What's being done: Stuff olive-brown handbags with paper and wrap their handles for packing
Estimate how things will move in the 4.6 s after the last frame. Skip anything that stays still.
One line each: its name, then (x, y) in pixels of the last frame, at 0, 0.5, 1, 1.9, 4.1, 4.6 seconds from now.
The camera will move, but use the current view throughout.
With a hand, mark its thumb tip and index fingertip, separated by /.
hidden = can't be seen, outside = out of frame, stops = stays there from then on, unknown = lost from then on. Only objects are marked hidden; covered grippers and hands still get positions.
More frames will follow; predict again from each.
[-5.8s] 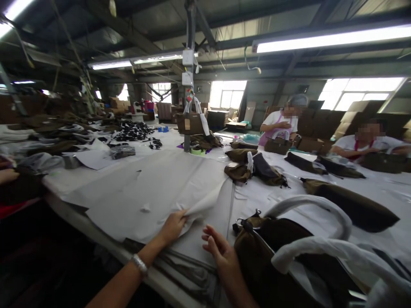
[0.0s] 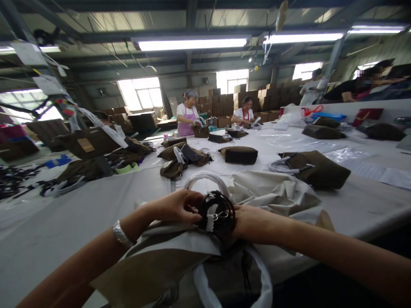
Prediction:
olive-brown handbag with white-wrapped handles: (228, 269) (216, 255) (217, 237) (198, 242) (174, 240) (200, 235)
large sheet of stuffing paper: (205, 240) (190, 224) (192, 210) (199, 208) (205, 189) (253, 199)
right hand: (227, 234)/(216, 237) (238, 199)/(231, 200) (215, 206)/(207, 202) (194, 237)/(172, 215) (178, 230)/(180, 245) (284, 207)/(281, 210)

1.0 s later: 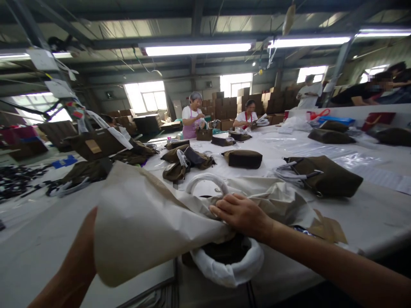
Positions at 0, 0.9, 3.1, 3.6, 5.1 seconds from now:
olive-brown handbag with white-wrapped handles: (222, 248) (202, 253) (177, 249) (204, 246) (221, 252)
large sheet of stuffing paper: (196, 218) (203, 216) (210, 197) (260, 208) (229, 210)
left hand: (121, 204)/(121, 205) (152, 238)/(155, 213) (186, 247)/(186, 261) (207, 233)/(218, 225) (217, 198)/(216, 177)
right hand: (219, 214)/(212, 209) (197, 247)/(175, 223) (180, 239)/(182, 255) (294, 217)/(290, 220) (252, 214)/(254, 199)

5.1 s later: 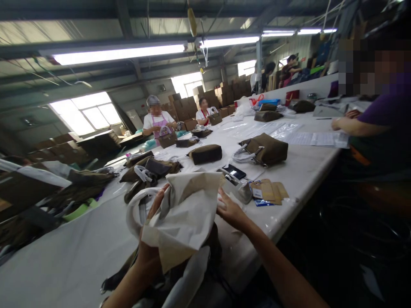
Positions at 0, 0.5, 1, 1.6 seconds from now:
olive-brown handbag with white-wrapped handles: (177, 265) (176, 264) (169, 276) (171, 268)
large sheet of stuffing paper: (186, 214) (197, 192) (195, 200) (184, 219)
left hand: (167, 209)/(159, 189) (202, 233)/(178, 188) (183, 223)/(177, 192) (170, 223)/(172, 199)
right hand: (211, 208)/(213, 191) (209, 193)/(192, 193) (201, 206)/(179, 206) (197, 219)/(192, 206)

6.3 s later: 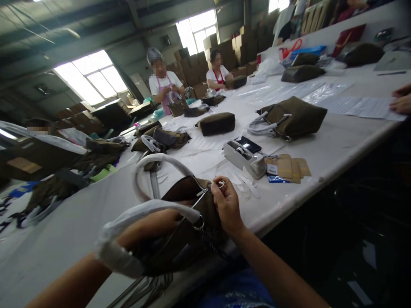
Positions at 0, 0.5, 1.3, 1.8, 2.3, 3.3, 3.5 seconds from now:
olive-brown handbag with white-wrapped handles: (180, 227) (176, 241) (152, 275) (179, 250) (177, 246) (179, 245) (200, 222)
right hand: (213, 184)/(214, 183) (214, 185)/(217, 175) (210, 198)/(206, 188) (214, 195)/(212, 193) (221, 183)/(219, 182) (213, 185)/(220, 174) (225, 176)/(231, 171)

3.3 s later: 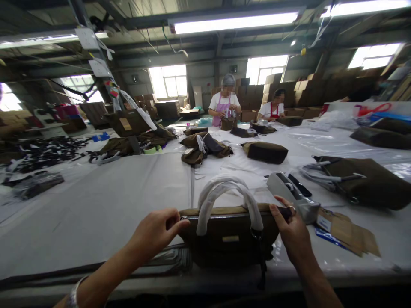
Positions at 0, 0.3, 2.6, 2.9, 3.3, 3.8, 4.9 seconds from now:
olive-brown handbag with white-wrapped handles: (228, 237) (239, 230) (241, 213) (244, 208) (243, 210) (229, 221) (255, 228)
small white paper strip: hidden hidden (266, 202) (268, 195) (279, 193) (254, 229) (254, 198)
left hand: (188, 218)/(177, 228) (165, 213)/(154, 225) (225, 164)/(221, 175) (230, 168)/(226, 182) (235, 173)/(232, 184) (251, 201)/(243, 191) (262, 201)/(259, 212)
right hand: (273, 204)/(275, 197) (286, 202)/(288, 200) (267, 202)/(270, 198) (265, 200)/(267, 201) (287, 199)/(280, 198) (255, 223)/(246, 222) (254, 207)/(247, 209)

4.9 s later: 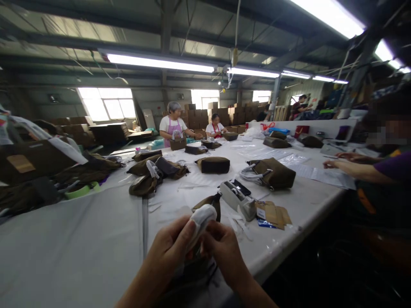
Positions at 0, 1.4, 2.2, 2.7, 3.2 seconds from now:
olive-brown handbag with white-wrapped handles: (196, 252) (180, 263) (183, 269) (185, 277) (186, 275)
small white paper strip: (196, 218) (191, 207) (192, 208) (195, 214) (200, 212)
left hand: (197, 222)/(201, 232) (186, 204)/(185, 199) (186, 209)/(187, 200) (190, 216)/(196, 209) (189, 223)/(198, 216)
right hand: (198, 228)/(195, 232) (198, 216)/(197, 221) (198, 209)/(200, 217) (197, 214)/(195, 219) (196, 219)/(192, 220)

